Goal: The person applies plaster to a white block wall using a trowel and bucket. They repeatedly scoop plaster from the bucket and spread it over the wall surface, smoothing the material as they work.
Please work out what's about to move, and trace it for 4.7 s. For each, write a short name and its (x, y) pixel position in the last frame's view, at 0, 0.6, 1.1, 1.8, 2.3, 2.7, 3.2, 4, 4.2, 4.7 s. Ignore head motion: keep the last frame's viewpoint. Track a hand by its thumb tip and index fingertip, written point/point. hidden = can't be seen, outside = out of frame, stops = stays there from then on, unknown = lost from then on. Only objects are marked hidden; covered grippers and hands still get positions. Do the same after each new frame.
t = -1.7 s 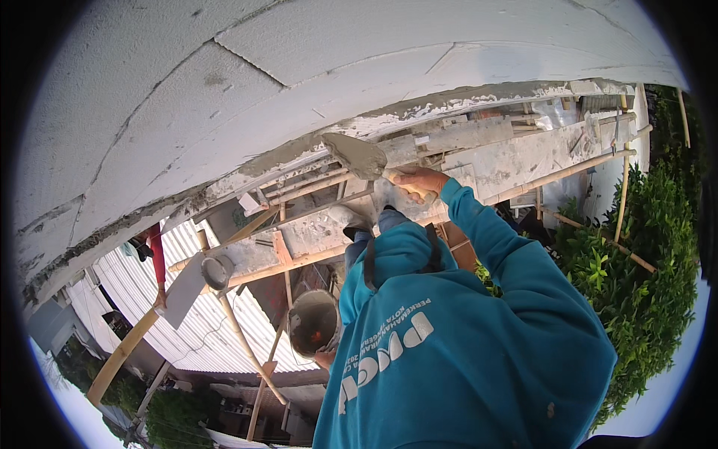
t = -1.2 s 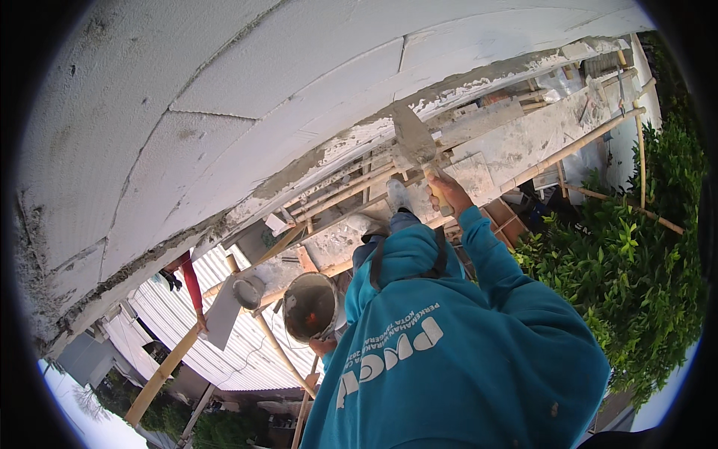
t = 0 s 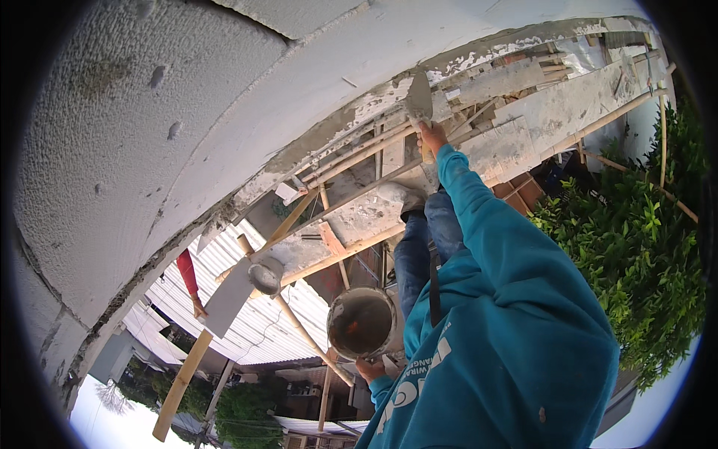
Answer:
pointed trowel with wooden handle: (421, 109) (372, 133) (405, 141) (375, 180) (353, 294) (350, 318) (344, 324) (430, 128) (435, 121) (320, 193)
dark nearly empty plaster bucket: (361, 323) (342, 322) (342, 306) (347, 259) (364, 273) (372, 277) (365, 275) (448, 301) (467, 286) (443, 286)
left hand: (376, 356)/(367, 353) (359, 360)/(351, 352) (361, 338)/(351, 336) (371, 290)/(365, 291) (383, 295)/(384, 292) (391, 293)/(390, 289) (386, 294)/(384, 290) (463, 313)/(463, 306) (483, 295)/(484, 289) (466, 297)/(465, 289)
right hand: (417, 121)/(419, 125) (367, 159)/(378, 156) (415, 163)/(422, 154) (424, 204)/(415, 169) (405, 285)/(384, 266) (401, 307)/(380, 295) (399, 311)/(375, 302) (466, 137)/(461, 119) (467, 130)/(461, 112) (354, 188)/(348, 173)

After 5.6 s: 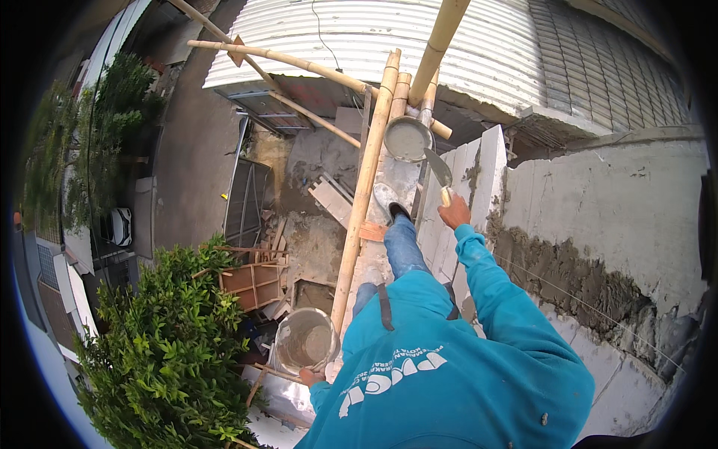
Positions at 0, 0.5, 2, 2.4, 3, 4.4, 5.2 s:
pointed trowel with wooden handle: (442, 177) (412, 153) (426, 160) hidden hidden hidden hidden
dark nearly empty plaster bucket: (307, 340) (324, 345) (365, 359) (420, 353) (427, 350) (428, 379) (420, 391)
bucket filled with grey plaster: (407, 139) (407, 139) (413, 154) (408, 159) (341, 193) (305, 329) (297, 372)
left hand: (303, 363)/(305, 359) (327, 374)/(329, 371) (386, 388)/(386, 384) (445, 370)/(446, 365) (451, 356)/(450, 351) (450, 378)/(448, 373) (434, 394)/(435, 387)
right hand: (442, 204)/(450, 188) (416, 170)/(417, 163) (434, 133)/(436, 141) (430, 154)/(424, 138) (349, 170)/(342, 160) (300, 320)/(296, 317) (277, 375)/(283, 367)

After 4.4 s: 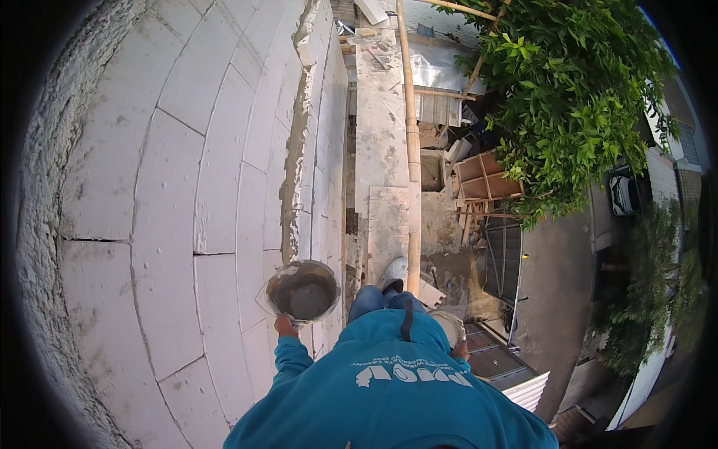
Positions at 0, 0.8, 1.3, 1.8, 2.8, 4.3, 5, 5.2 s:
dark nearly empty plaster bucket: (303, 292) (304, 264) (300, 202) (305, 159) (330, 50) outside hidden hidden
bucket filled with grey plaster: (448, 330) (457, 257) (452, 192) (431, 129) (374, 72) stops
left hand: (283, 312)/(286, 311) (289, 280)/(290, 278) (284, 222)/(287, 223) (295, 183)/(296, 182) (310, 55)/(308, 58) outside/(333, 2) (335, 59)/(336, 64) (341, 105)/(341, 111)
right hand: (453, 346)/(456, 347) (481, 261)/(473, 269) (478, 198)/(470, 205) (453, 124)/(449, 131) (375, 77)/(380, 82) (382, 97)/(392, 99) (381, 86)/(384, 86) (390, 74)/(394, 71)

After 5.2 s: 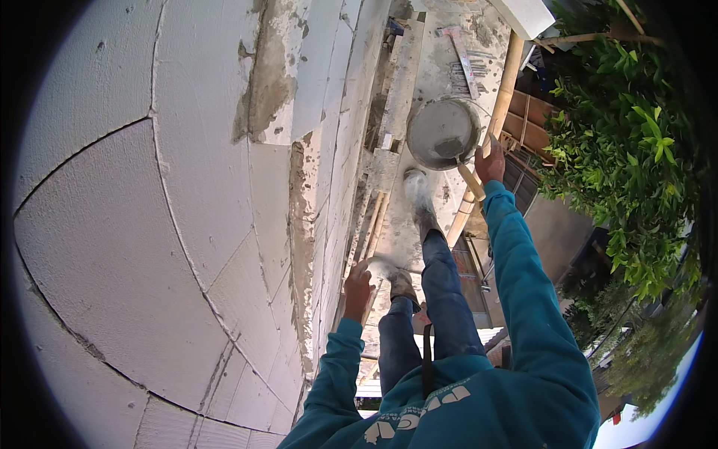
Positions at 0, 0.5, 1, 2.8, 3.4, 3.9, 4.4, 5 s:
pointed trowel with wooden handle: (455, 157) (448, 156) (482, 167) (325, 179) (288, 194) (301, 186) (279, 251) (395, 215)
left hand: (367, 271)/(367, 262) (379, 336)/(372, 328) (390, 244)/(381, 229) (383, 320)/(371, 310) (384, 321)/(374, 312) (382, 321)/(372, 312) (381, 328)/(372, 320) (379, 314)/(370, 306)
right hand: (476, 149)/(487, 138) (454, 177)/(466, 175) (513, 193)/(520, 177) (340, 207)/(349, 198) (295, 221)/(302, 206) (308, 211)/(317, 200) (292, 281)/(295, 268) (405, 244)/(417, 228)

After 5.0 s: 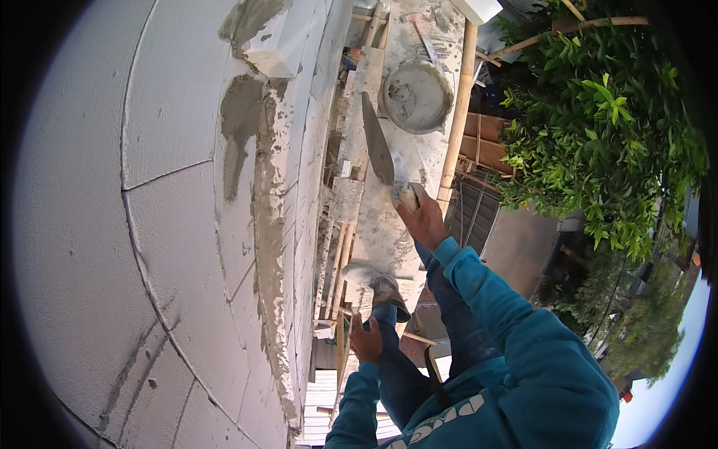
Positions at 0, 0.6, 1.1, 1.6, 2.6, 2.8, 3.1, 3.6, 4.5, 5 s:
pointed trowel with wooden handle: (384, 161) (426, 123) (433, 131) (285, 207) (256, 285) (274, 214) (263, 227) (272, 271) (439, 119) (428, 123)
left hand: (372, 318)/(358, 313) (384, 315)/(371, 311) (383, 316)/(369, 311) (380, 325)/(364, 320) (376, 339)/(361, 333) (379, 334)/(361, 324) (381, 337)/(363, 327) (374, 332)/(358, 326) (373, 321)/(361, 318) (382, 316)/(370, 313)
right hand: (398, 205)/(407, 187) (439, 138)/(443, 132) (432, 152)/(439, 149) (309, 239)/(314, 223) (278, 314)/(278, 298) (277, 251)/(284, 233) (269, 265)/(273, 250) (274, 306)/(277, 292) (452, 144)/(462, 139) (435, 144)/(440, 138)

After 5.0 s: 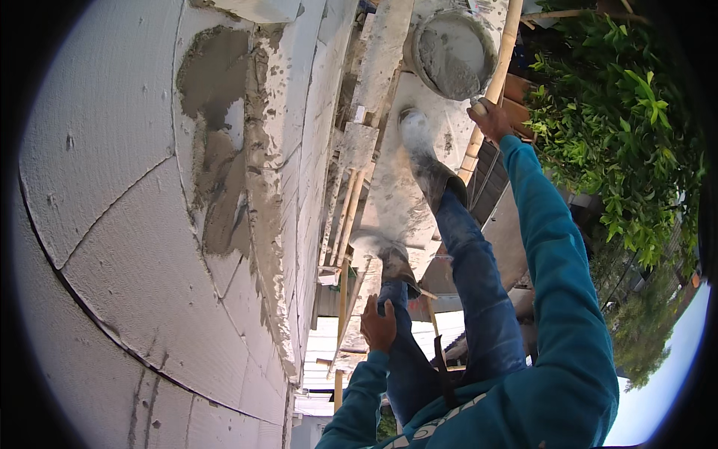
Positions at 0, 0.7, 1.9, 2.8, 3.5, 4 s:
pointed trowel with wooden handle: (462, 85) (278, 147) (254, 269) (246, 273) (262, 296) (244, 263)
left hand: (389, 301)/(376, 294) (385, 309)/(373, 300) (379, 315)/(362, 304) stops
right hand: (469, 111)/(474, 104) (304, 186)/(313, 170) (276, 301)/(279, 289) (261, 308)/(264, 293) (277, 331)/(281, 317) (266, 297)/(268, 284)

